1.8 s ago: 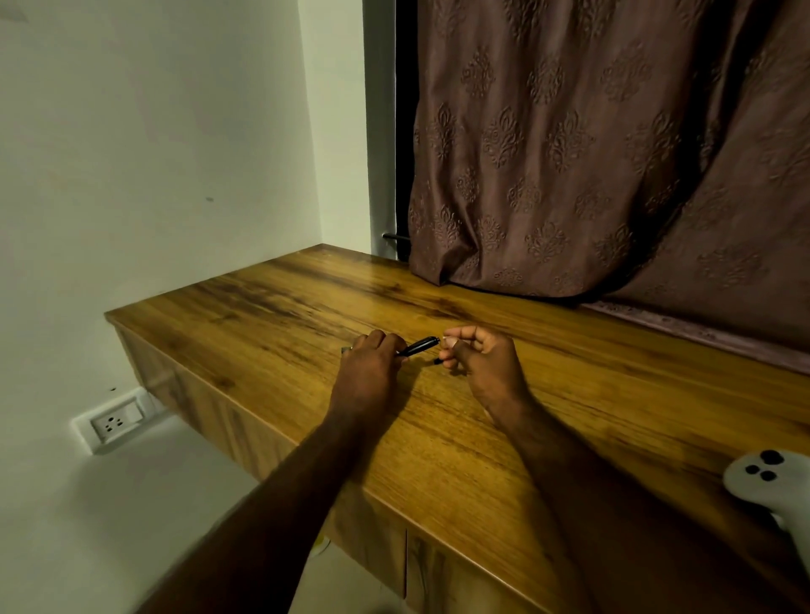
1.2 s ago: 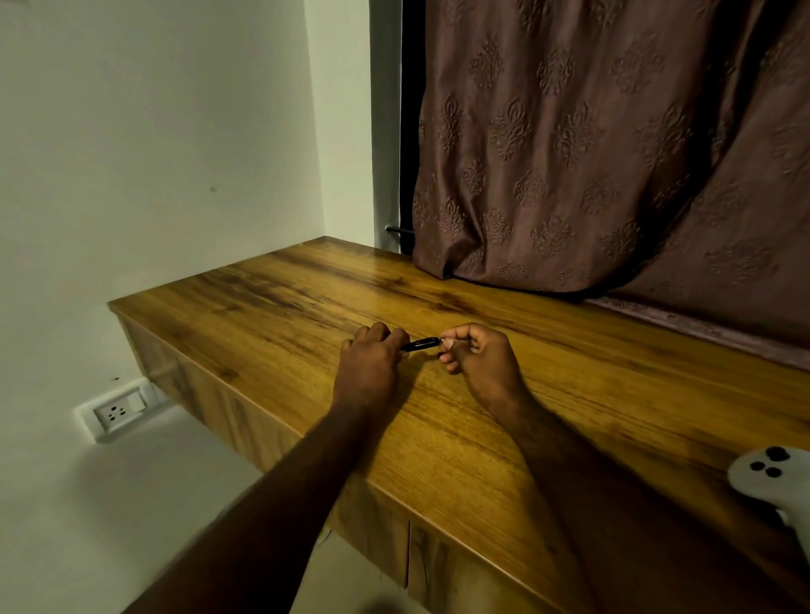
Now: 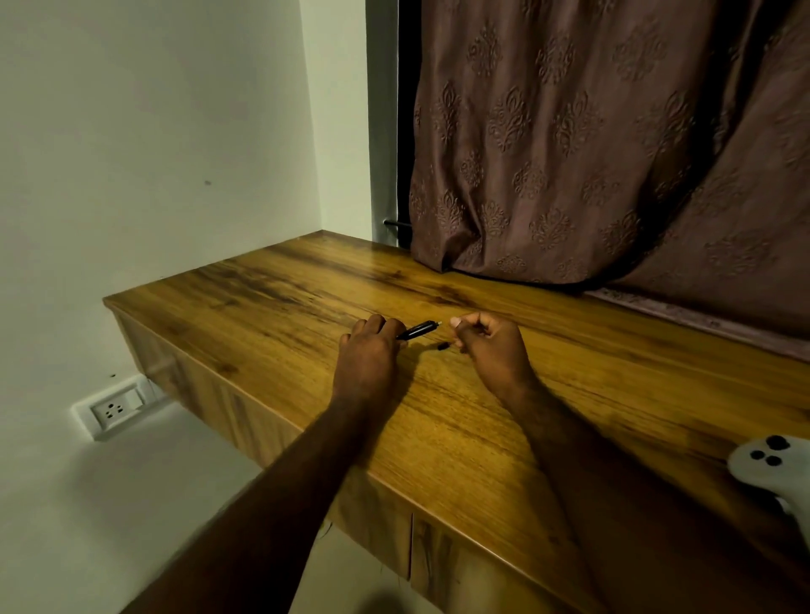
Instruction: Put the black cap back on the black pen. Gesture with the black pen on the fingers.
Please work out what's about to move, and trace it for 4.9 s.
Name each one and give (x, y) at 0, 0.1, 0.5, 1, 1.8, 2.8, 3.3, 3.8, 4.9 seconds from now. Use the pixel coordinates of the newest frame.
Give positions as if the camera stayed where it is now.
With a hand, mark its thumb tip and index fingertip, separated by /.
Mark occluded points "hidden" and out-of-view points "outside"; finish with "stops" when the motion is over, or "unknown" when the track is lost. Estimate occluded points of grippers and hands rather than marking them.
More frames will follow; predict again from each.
black pen: (408, 334) (408, 332) (406, 331) (411, 332) (418, 337) (426, 334) (433, 331) (463, 282) (460, 285)
small black end cap: (443, 346) (443, 346) (442, 349) (470, 325) (452, 331) hidden hidden hidden hidden
left hand: (402, 340)/(404, 328) (399, 339)/(402, 327) (396, 337)/(400, 329) (401, 341)/(404, 331) (415, 346)/(411, 342) (416, 341)/(412, 339) (416, 347)/(412, 346) (378, 333)/(392, 333) (394, 350)/(406, 331)
right hand: (455, 318)/(453, 327) (453, 327)/(447, 328) (444, 347)/(434, 348) (474, 322)/(474, 317) (454, 329)/(453, 325) (459, 321)/(456, 325) (467, 306)/(463, 311) (513, 239)/(474, 262) (504, 239)/(477, 272)

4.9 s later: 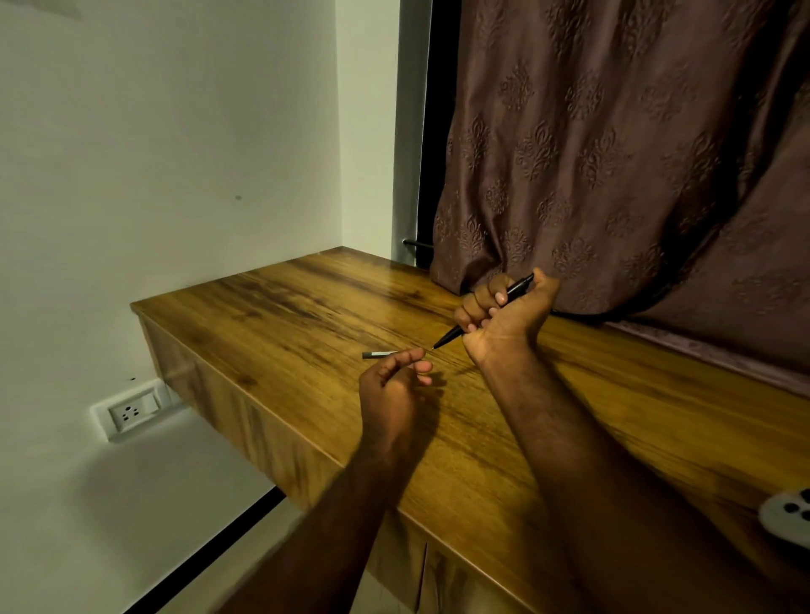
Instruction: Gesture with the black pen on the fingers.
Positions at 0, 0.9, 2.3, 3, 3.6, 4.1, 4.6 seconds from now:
black pen: (483, 311) (499, 308) (497, 305) (495, 307) (498, 304) stops
left hand: (414, 373)/(426, 354) (416, 370)/(432, 356) (435, 370)/(440, 338) (440, 371)/(439, 339) (433, 369)/(433, 334) (430, 369)/(430, 332) (426, 367)/(425, 330)
right hand: (529, 268)/(501, 299) (549, 267)/(519, 296) (550, 263)/(518, 290) (547, 265)/(516, 292) (554, 267)/(520, 291) (561, 268)/(524, 290) (567, 263)/(525, 287)

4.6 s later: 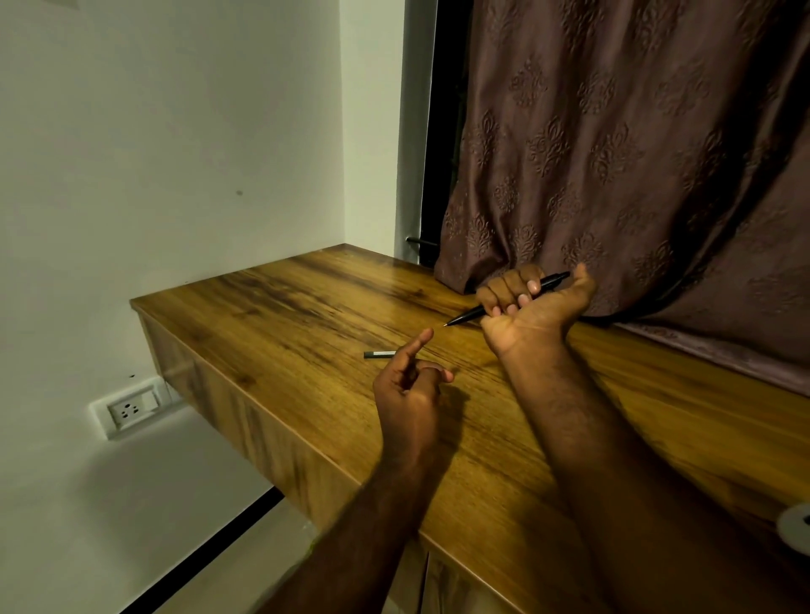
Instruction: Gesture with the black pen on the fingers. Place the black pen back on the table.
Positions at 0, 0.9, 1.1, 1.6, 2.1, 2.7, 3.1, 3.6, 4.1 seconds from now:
black pen: (506, 300) (502, 303) (496, 307) (489, 313) (438, 342) (402, 370) (402, 370) (397, 368) (395, 367)
long black pen cap: hidden hidden hidden (414, 381) (415, 360) (369, 372) (368, 373) (364, 370) (361, 370)
left hand: (430, 368)/(429, 330) (430, 370)/(428, 329) (431, 372)/(431, 330) (436, 357)/(436, 338) (413, 361)/(419, 355) (357, 374)/(360, 376) (355, 371)/(357, 374) (350, 367)/(358, 368) (343, 367)/(352, 365)
right hand: (577, 262)/(533, 287) (560, 267)/(527, 289) (553, 270)/(520, 293) (541, 270)/(506, 292) (472, 308)/(456, 311) (431, 370)/(429, 365) (427, 370)/(426, 366) (422, 368)/(421, 362) (420, 369)/(419, 359)

